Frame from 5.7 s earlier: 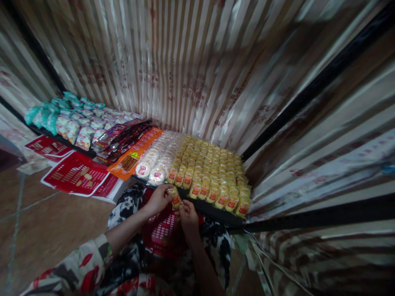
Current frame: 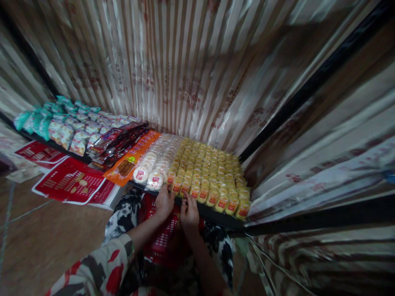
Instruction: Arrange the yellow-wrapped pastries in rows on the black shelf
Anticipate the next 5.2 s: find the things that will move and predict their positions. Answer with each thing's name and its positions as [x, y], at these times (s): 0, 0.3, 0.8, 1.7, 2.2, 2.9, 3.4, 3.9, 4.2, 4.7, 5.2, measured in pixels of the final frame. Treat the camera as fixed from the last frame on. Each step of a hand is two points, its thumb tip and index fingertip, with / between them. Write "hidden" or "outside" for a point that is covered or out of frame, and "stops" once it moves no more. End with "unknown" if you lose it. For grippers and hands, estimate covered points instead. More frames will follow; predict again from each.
yellow-wrapped pastry: hidden hidden hidden hidden hidden hidden hidden [165, 203] [165, 189] [169, 186] [170, 186]
left hand: [172, 192]/[171, 186] [172, 192]/[173, 189] [173, 192]/[174, 192] [172, 237]/[176, 233] [173, 243]/[177, 241] [168, 232]/[171, 233] [167, 232]/[168, 228] [162, 209]/[160, 207] [161, 191]/[160, 189] [166, 186]/[164, 182] [167, 188]/[166, 184]
right hand: [185, 202]/[184, 192] [185, 202]/[184, 192] [190, 205]/[186, 196] [171, 230]/[167, 229] unknown

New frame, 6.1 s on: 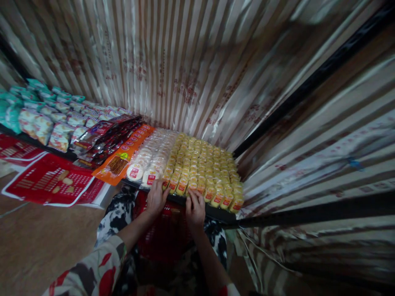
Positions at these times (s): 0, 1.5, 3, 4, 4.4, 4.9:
left hand: [168, 187]/[166, 182] [180, 189]/[179, 176] [180, 186]/[183, 175] [183, 188]/[178, 174] [181, 187]/[178, 175] [198, 176]/[196, 165]
right hand: [190, 198]/[188, 190] [180, 160]/[183, 152] [184, 146]/[188, 142] [195, 185]/[219, 186] [196, 185]/[217, 183] [196, 186]/[216, 183]

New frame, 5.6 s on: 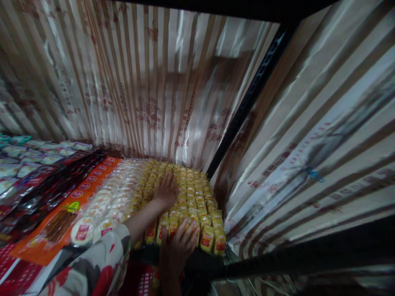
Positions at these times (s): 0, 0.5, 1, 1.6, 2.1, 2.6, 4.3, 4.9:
left hand: [178, 189]/[175, 179] [180, 190]/[178, 181] [171, 244]/[181, 245] [156, 257]/[163, 255] [169, 264]/[178, 263] [184, 259]/[192, 245] unknown
right hand: [165, 229]/[187, 221] [164, 229]/[187, 220] [177, 240]/[191, 225] [187, 243]/[194, 226] [205, 255]/[226, 244] [200, 239]/[220, 231] unknown

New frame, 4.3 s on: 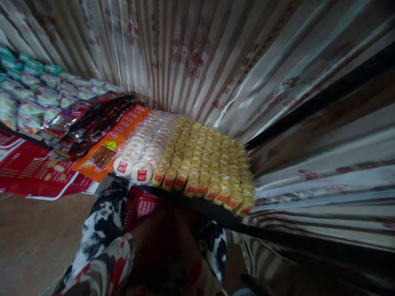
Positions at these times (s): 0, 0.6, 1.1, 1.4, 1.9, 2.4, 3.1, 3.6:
yellow-wrapped pastry: hidden hidden hidden [168, 215] [174, 223] [200, 219] [199, 199] [200, 204]

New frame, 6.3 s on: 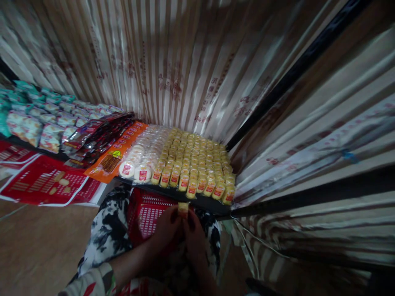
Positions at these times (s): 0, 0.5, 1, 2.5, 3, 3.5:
yellow-wrapped pastry: [183, 210] [202, 197] [201, 192] stops
left hand: [178, 218]/[181, 208] [193, 205]/[197, 196] [186, 202]/[193, 193] unknown
right hand: [185, 219]/[187, 210] [204, 203]/[207, 197] [205, 196]/[206, 192] unknown

